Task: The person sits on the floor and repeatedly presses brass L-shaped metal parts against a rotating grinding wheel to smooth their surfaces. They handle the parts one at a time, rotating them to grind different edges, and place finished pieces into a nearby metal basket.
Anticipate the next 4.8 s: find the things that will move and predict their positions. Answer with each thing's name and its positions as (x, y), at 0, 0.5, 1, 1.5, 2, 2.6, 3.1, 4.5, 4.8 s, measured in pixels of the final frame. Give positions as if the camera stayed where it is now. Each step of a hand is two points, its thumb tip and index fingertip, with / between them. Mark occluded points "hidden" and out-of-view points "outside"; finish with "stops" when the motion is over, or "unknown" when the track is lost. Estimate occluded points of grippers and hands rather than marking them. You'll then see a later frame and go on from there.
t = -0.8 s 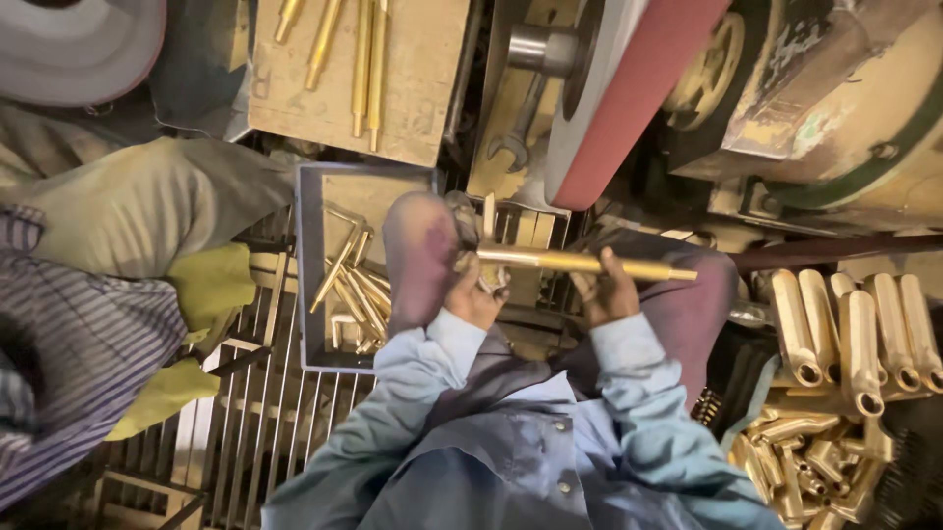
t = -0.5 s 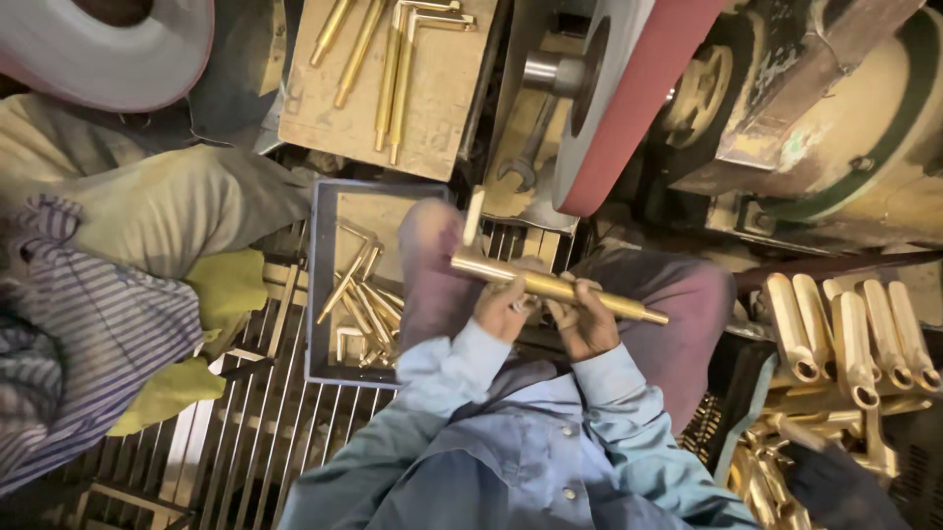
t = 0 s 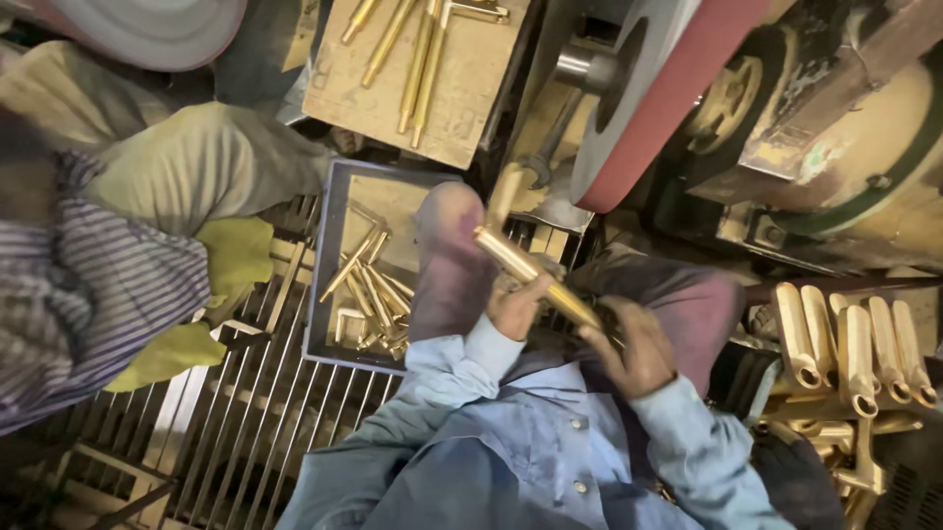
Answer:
brass L-shaped part: (536, 277) (556, 301) (731, 137) (780, 46) (779, 48) (683, 183) (754, 66) (771, 19) (643, 209)
small dirty rag: (503, 291) (476, 285) (611, 114) outside outside (571, 177) (639, 46) outside (536, 118)
left hand: (545, 278)/(547, 264) (479, 278)/(494, 266) (624, 140)/(615, 80) (678, 22)/outside (666, 16)/outside (617, 125)/(611, 122) (653, 58)/(653, 1) outside (585, 157)/(554, 166)
right hand: (591, 336)/(605, 314) (609, 347)/(627, 328) (822, 187)/(863, 160) (838, 99)/(865, 86) (862, 100)/(868, 96) (755, 193)/(765, 207) (844, 118)/(887, 82) (864, 80)/(887, 62) (705, 227)/(697, 248)

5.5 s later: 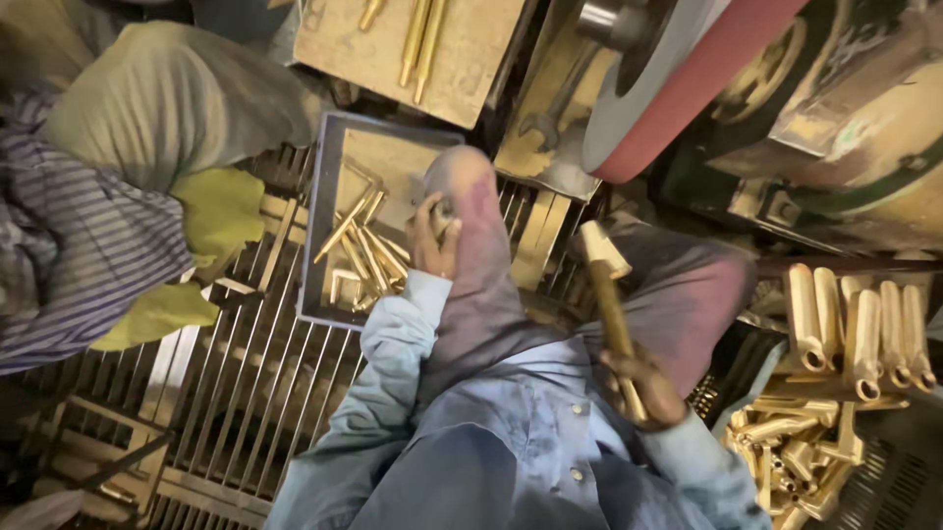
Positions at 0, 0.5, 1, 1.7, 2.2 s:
brass L-shaped part: (609, 306) (589, 304) (591, 292) (595, 271) (590, 289)
small dirty rag: (441, 219) (559, 245) (556, 243) (564, 242) (558, 248)
left hand: (457, 222)/(433, 194) (567, 226)/(573, 219) (567, 220)/(577, 219) (576, 235)/(581, 221) (566, 223)/(573, 219)
right hand: (608, 358)/(608, 364) (573, 389)/(575, 358) (572, 337)/(571, 332) (582, 290)/(582, 299) (590, 321)/(579, 323)

